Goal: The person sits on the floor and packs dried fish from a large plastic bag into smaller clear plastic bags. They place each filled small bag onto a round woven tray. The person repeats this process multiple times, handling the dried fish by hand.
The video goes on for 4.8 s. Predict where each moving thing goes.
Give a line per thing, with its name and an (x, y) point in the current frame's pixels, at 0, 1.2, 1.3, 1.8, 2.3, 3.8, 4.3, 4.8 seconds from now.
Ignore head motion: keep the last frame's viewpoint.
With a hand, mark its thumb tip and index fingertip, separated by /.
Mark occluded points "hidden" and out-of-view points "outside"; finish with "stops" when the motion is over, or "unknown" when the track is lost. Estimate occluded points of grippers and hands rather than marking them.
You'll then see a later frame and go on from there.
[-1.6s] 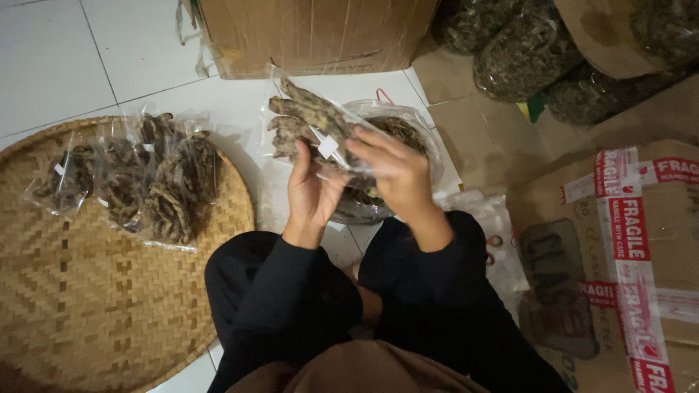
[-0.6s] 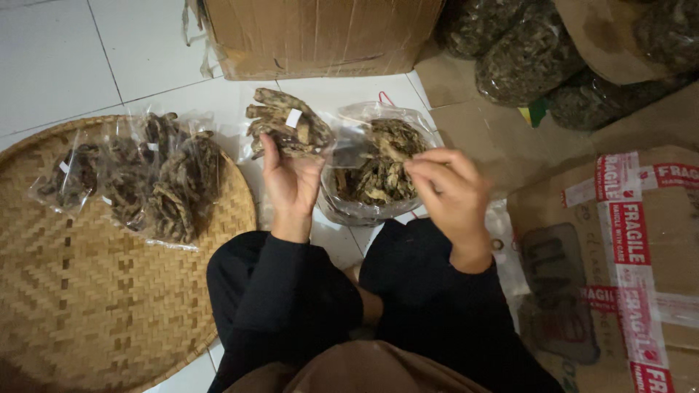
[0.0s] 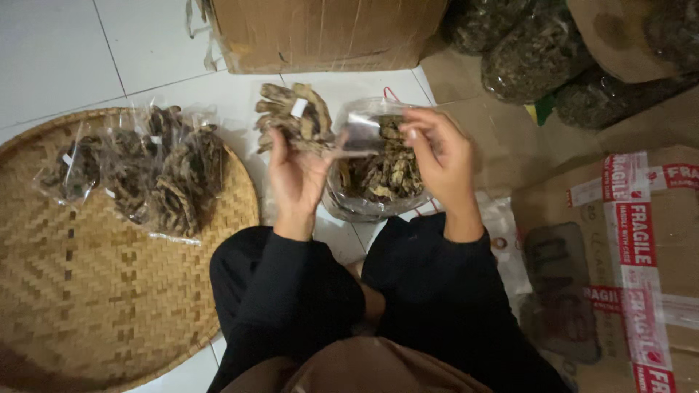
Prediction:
small clear plastic bag with white label: (306, 120) (331, 133) (330, 137) (281, 130) (289, 129) (316, 143) (301, 134) (312, 146)
piece of dried fish: (393, 127) (371, 136) hidden hidden hidden hidden hidden hidden
piece of dried fish: hidden hidden hidden hidden (377, 155) (375, 135) hidden hidden
left hand: (271, 129)/(298, 104) (300, 139)/(327, 121) (303, 141)/(333, 124) (252, 137)/(276, 113) (261, 134)/(285, 111) (285, 144)/(309, 121) (274, 141)/(296, 117) (287, 148)/(311, 126)
right hand: (400, 137)/(394, 119) (389, 153)/(392, 147) (378, 157)/(367, 148) (372, 156)/(373, 121) (391, 153)/(392, 133) (400, 158)/(409, 153) (428, 147)/(431, 134) (369, 155)/(383, 129)

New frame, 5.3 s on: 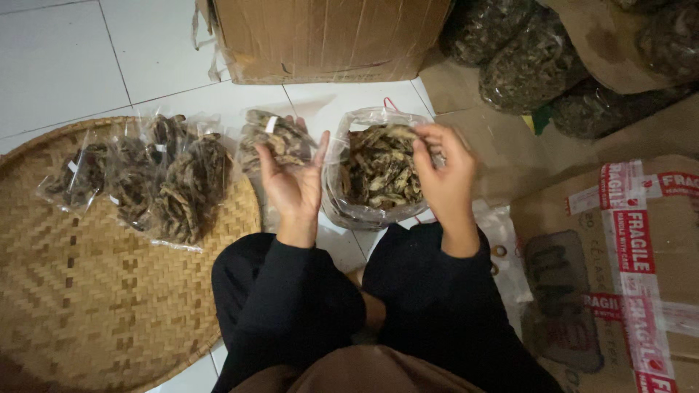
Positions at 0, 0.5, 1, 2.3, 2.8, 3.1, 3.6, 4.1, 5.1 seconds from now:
small clear plastic bag with white label: (277, 140) (335, 147) (342, 151) (326, 149) (266, 156) (90, 186) (218, 195) (264, 199) (264, 199)
left hand: (256, 146)/(270, 120) (312, 150)/(340, 128) (301, 147)/(325, 129) (310, 152)/(336, 132) (269, 150)/(289, 127) (86, 205)/(86, 181) (201, 204)/(214, 192) (261, 173)/(243, 175) (306, 160)/(298, 160)
right hand: (417, 144)/(416, 129) (385, 151)/(382, 133) (393, 148)/(390, 140) (376, 159)/(386, 165) (355, 183)/(349, 156) (406, 181)/(408, 166) (422, 186)/(424, 181) (482, 210)/(484, 203) (441, 215)/(440, 210)

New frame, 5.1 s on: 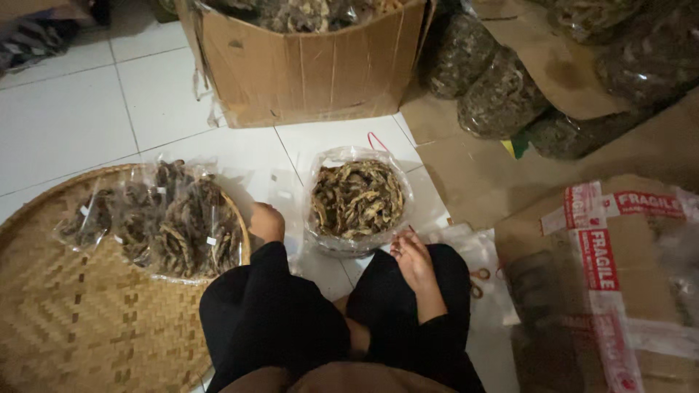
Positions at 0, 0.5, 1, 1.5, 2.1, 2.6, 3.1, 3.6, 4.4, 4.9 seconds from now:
small clear plastic bag with white label: hidden (283, 207) (396, 288) (370, 277) (371, 286) (367, 287) (317, 225) (367, 204) (251, 245) (261, 234)
left hand: (270, 193)/(263, 193) (287, 225)/(302, 230) (392, 296)/(394, 276) (339, 274)/(340, 262) (338, 284)/(334, 279) (322, 258)/(325, 269) (321, 255)/(304, 254) (377, 315)/(360, 254) (224, 241)/(201, 226) (210, 236)/(227, 231)
right hand: (402, 239)/(401, 234) (432, 231)/(425, 227) (443, 237)/(436, 221) (401, 240)/(409, 218) (391, 242)/(397, 219) (406, 245)/(413, 228) (340, 294)/(328, 282) (376, 249)/(375, 213) (362, 238)/(344, 226) (363, 202)/(342, 198)

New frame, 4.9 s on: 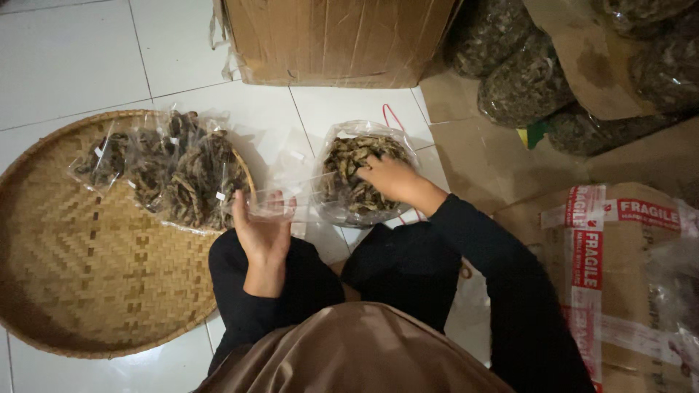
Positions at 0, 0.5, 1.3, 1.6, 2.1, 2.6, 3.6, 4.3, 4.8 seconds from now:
small clear plastic bag with white label: (282, 199) (289, 196) (300, 176) (307, 176) (315, 175) (315, 175) (321, 187) (296, 175) (317, 186)
handful of dried fish: (366, 169) (380, 162) (401, 145) (372, 159) (335, 166) (317, 176) (317, 185) (294, 176) (312, 186)
left hand: (236, 195)/(250, 192) (236, 186)/(251, 180) (256, 175)/(273, 168) (263, 176)/(275, 164) (260, 174)/(283, 162) (285, 166)/(297, 157) (273, 173)/(293, 145) (248, 182)/(266, 158) (267, 182)/(290, 157)
right hand: (381, 182)/(361, 175) (387, 176)/(372, 159) (412, 158)/(417, 122) (381, 173)/(377, 137) (376, 154)/(375, 139) (364, 199)/(333, 192) (353, 209)/(339, 198) (351, 186)/(346, 180) (354, 189)/(349, 165)

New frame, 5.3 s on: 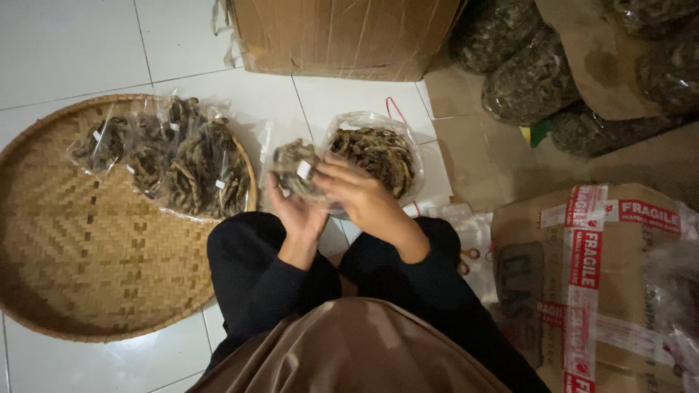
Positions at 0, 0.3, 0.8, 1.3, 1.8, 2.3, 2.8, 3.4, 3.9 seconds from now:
small clear plastic bag with white label: (297, 170) (265, 164) (283, 168) (306, 176) (281, 169) (293, 174) (290, 183) (192, 210) (209, 201)
handful of dried fish: (295, 170) (263, 164) (278, 169) (303, 176) (279, 169) (290, 174) (288, 183) (191, 210) (209, 201)
left hand: (266, 172)/(296, 147) (232, 167)/(252, 147) (241, 169)/(265, 148) (270, 173)/(293, 154) (242, 176)/(263, 151) (254, 177)/(276, 153) (260, 184)/(284, 163) (161, 212)/(177, 197) (198, 202)/(221, 193)
right hand: (336, 188)/(314, 178) (368, 155)/(359, 147) (358, 160)/(359, 156) (347, 193)/(339, 179) (347, 192)/(337, 178) (374, 187)/(379, 184) (325, 196)/(325, 182) (386, 182)/(385, 172) (385, 186)/(384, 179)

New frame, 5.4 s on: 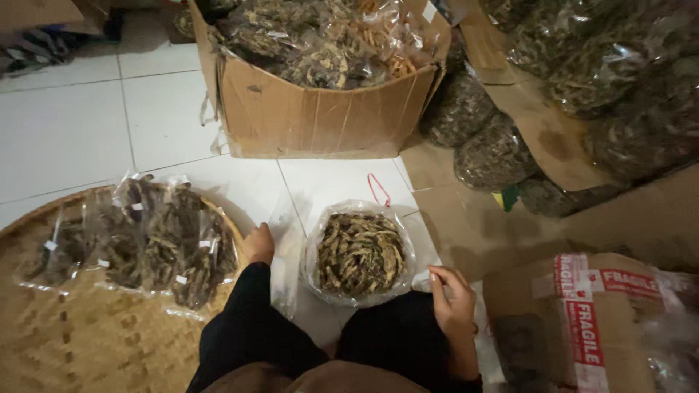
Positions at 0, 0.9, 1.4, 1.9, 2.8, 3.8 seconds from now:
small clear plastic bag with white label: (280, 224) (437, 335) (436, 359) (432, 378) (311, 296) (381, 292)
left hand: (266, 227)/(265, 227) (414, 343)/(404, 338) (414, 340)/(413, 333) (420, 352)/(407, 356) (361, 310)/(341, 309) (383, 391)/(357, 293)
right hand: (434, 276)/(432, 268) (508, 302)/(498, 280) (464, 311)/(471, 298) (456, 324)/(462, 311) (381, 361)/(374, 345) (383, 333)/(380, 302)

